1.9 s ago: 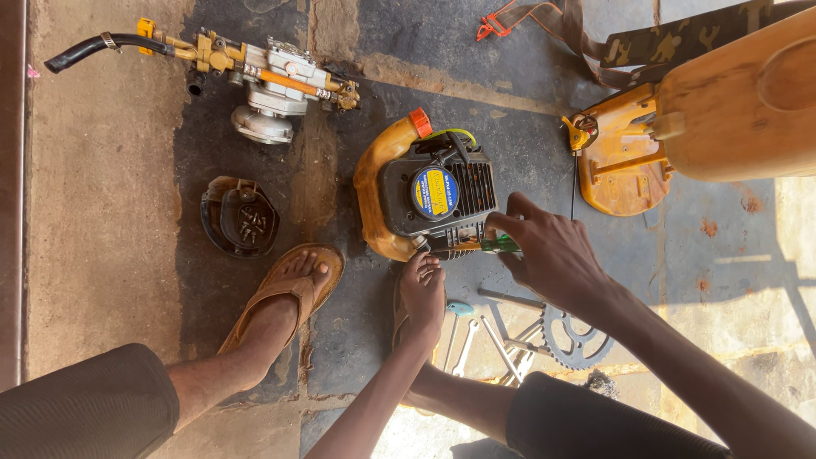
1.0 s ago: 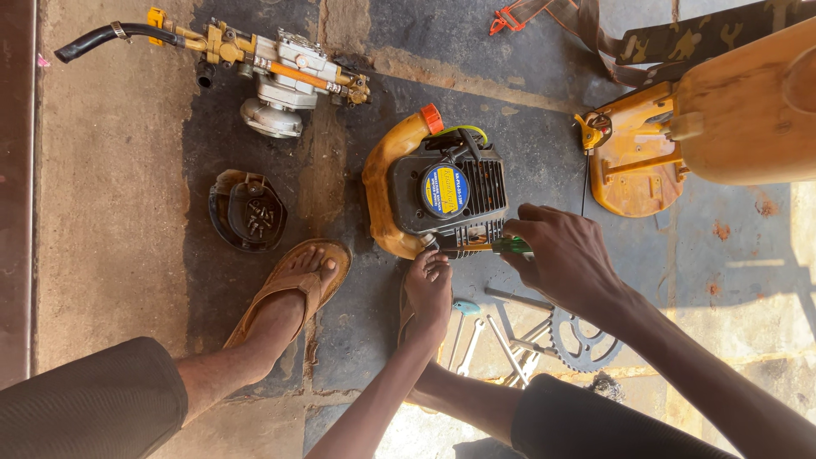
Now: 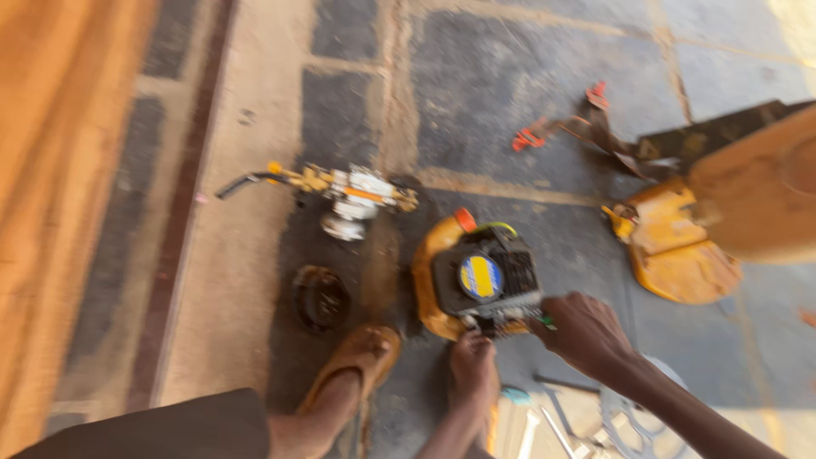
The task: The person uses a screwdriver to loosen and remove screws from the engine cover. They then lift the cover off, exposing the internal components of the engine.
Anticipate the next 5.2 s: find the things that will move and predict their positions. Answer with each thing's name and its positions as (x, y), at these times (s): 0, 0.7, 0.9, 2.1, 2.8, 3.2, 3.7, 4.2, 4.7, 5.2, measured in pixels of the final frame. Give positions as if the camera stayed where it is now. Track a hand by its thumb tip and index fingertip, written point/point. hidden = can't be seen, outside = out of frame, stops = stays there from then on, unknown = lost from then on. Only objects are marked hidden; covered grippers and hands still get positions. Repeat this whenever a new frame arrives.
green-handled screwdriver: (533, 320) (549, 311) (548, 314) (504, 340) (517, 323) (577, 250) (629, 261) (612, 305) (613, 310) (604, 313)
small engine with black cover and orange tank: (474, 275) (474, 275) (474, 275) (474, 275) (474, 275) (489, 269) stops
left hand: (491, 339)/(488, 329) (498, 311)/(496, 305) (503, 328)/(503, 322) (477, 333)/(474, 330) (312, 289)/(312, 283) (486, 256)/(440, 235) (507, 253)/(491, 226) (523, 252)/(503, 215) stops
right hand: (528, 323)/(551, 330) (547, 308)/(556, 299) (547, 321)/(559, 311) (509, 339)/(507, 322) (522, 323)/(524, 310) (589, 254)/(600, 247) (637, 259)/(648, 256) (622, 311)/(621, 305) (616, 316)/(618, 311) (602, 320)/(607, 319)

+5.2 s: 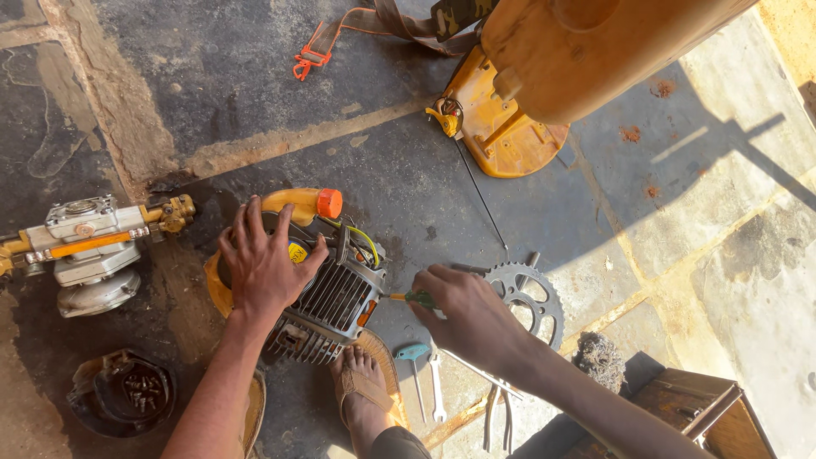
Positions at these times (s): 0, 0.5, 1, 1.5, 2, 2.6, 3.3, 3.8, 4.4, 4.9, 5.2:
green-handled screwdriver: (411, 297) (391, 298) (395, 304) (396, 303) (390, 307) (374, 310) (383, 329) hidden hidden (407, 318) (393, 311)
small engine with black cover and orange tank: (306, 272) (299, 274) (290, 274) (287, 273) (289, 279) (290, 277) stops
left hand: (321, 244)/(285, 208) (323, 239)/(272, 204) (322, 239)/(275, 203) (318, 235)/(271, 202) (319, 238)/(272, 205) (315, 237)/(268, 207) (397, 325)/(398, 317) (383, 326)/(405, 307) (382, 319)/(393, 297) (393, 313)/(410, 299) (400, 319)/(408, 308)
right hand: (410, 309)/(417, 302) (417, 307)/(422, 310) (426, 312)/(439, 313) (405, 312)/(422, 312) (404, 308)/(386, 288) (398, 322)/(382, 311) (383, 356)/(380, 323) (423, 353)/(409, 337) (415, 342)/(396, 323) (429, 326)/(432, 319) (427, 322)/(450, 322)

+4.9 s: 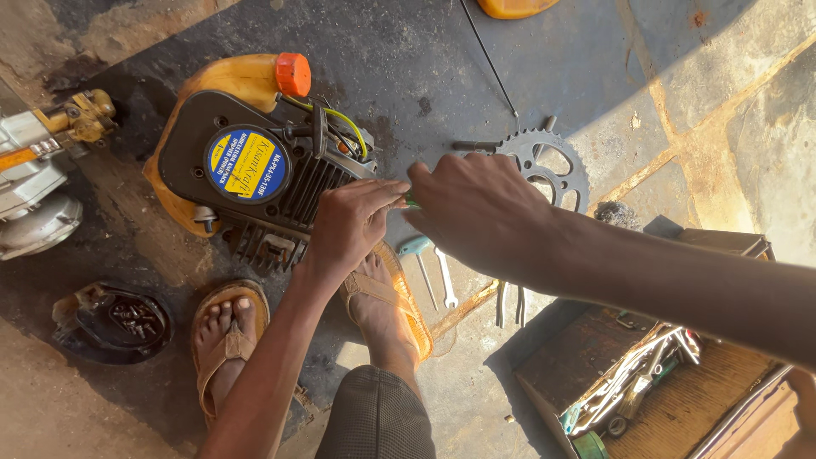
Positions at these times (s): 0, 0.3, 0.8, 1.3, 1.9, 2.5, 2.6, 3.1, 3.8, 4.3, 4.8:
green-handled screwdriver: (405, 203) (388, 197) (395, 187) (396, 175) hidden hidden hidden (373, 206) (388, 199) (398, 194) (423, 182)
left hand: (389, 199)/(407, 181) (398, 205)/(406, 191) (386, 202)/(397, 188) (393, 209)/(392, 191) (382, 203)/(405, 175) (388, 202)/(391, 176) (396, 212)/(406, 191) (386, 204)/(390, 177) (400, 198)/(390, 182) (398, 205)/(395, 183) (395, 200)/(401, 180)
right hand: (433, 209)/(435, 202) (430, 205)/(458, 203) (423, 213)/(435, 192) (428, 228)/(372, 211) (452, 214)/(408, 214) (441, 217)/(406, 210) (442, 218)/(403, 223) (424, 222)/(418, 199) (442, 222)/(418, 202) (430, 215)/(429, 183) (424, 228)/(416, 179)

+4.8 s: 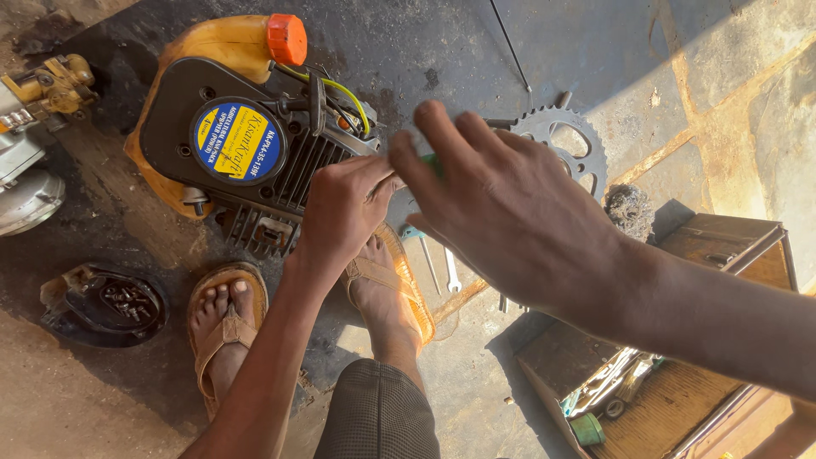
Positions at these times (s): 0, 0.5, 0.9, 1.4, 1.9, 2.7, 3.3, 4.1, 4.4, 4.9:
green-handled screwdriver: (427, 163) (405, 169) (421, 170) (398, 169) (402, 159) (402, 159) (366, 147) (319, 144) (311, 143) outside
small metal screw: hidden hidden hidden hidden hidden hidden hidden (370, 181) (372, 178) (317, 259)
left hand: (397, 181)/(404, 160) (399, 180)/(389, 167) (396, 180)/(390, 155) (387, 182)/(378, 163) (391, 176)/(388, 157) (393, 174)/(398, 149) (382, 173)/(385, 150) (356, 162)/(353, 150) (352, 162)/(349, 149) outside
right hand: (428, 215)/(421, 160) (428, 215)/(427, 160) (417, 223)/(397, 162) (439, 196)/(449, 159) (414, 168)/(407, 158) (396, 177)/(388, 161) (379, 180)/(381, 162) (382, 174)/(379, 172) (383, 177)/(382, 173) (321, 252)/(307, 257)

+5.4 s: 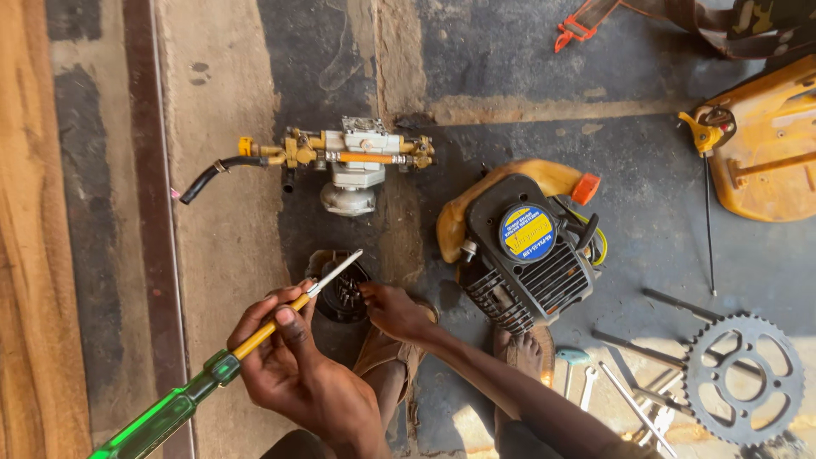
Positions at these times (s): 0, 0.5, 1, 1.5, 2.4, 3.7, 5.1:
green-handled screwdriver: (227, 363) (476, 271) (683, 357) (662, 338) (660, 335) (614, 359) hidden
small engine with black cover and orange tank: (525, 242) (525, 242) (535, 241) (532, 238) (540, 237) (536, 252) (600, 292)
left hand: (277, 306)/(270, 297) (456, 295)/(464, 278) (587, 230)/(564, 203) (574, 213)/(559, 188) (578, 214)/(563, 188) (574, 225)/(558, 198) (608, 382)/(602, 372)
right hand: (371, 302)/(363, 290) (524, 329)/(516, 242) outside/(784, 414) (742, 357)/(715, 391) (677, 343)/(670, 356) (635, 374)/(662, 388) (636, 421)/(641, 400)

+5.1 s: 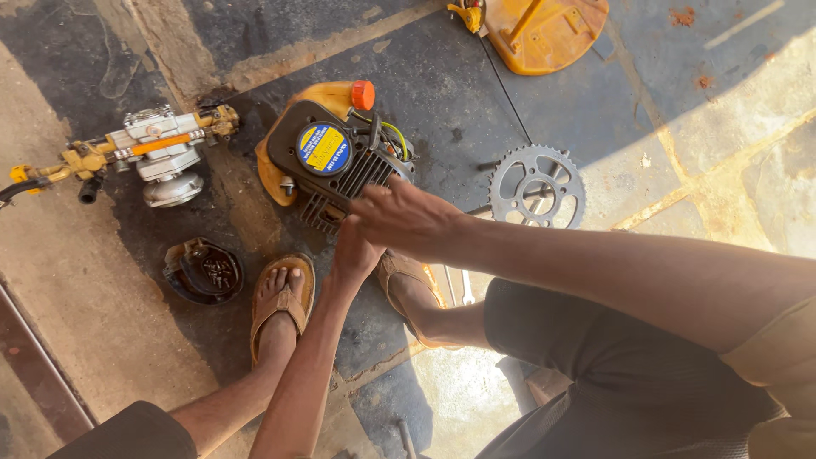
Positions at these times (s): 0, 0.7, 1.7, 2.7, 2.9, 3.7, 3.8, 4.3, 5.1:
right hand: (383, 231)/(378, 214) (412, 233)/(414, 223) (396, 235)/(370, 194) (397, 224)/(368, 194) (411, 213)/(416, 206) (399, 213)/(406, 199) (407, 222)/(390, 203) (409, 217)/(406, 198) (393, 221)/(402, 197)

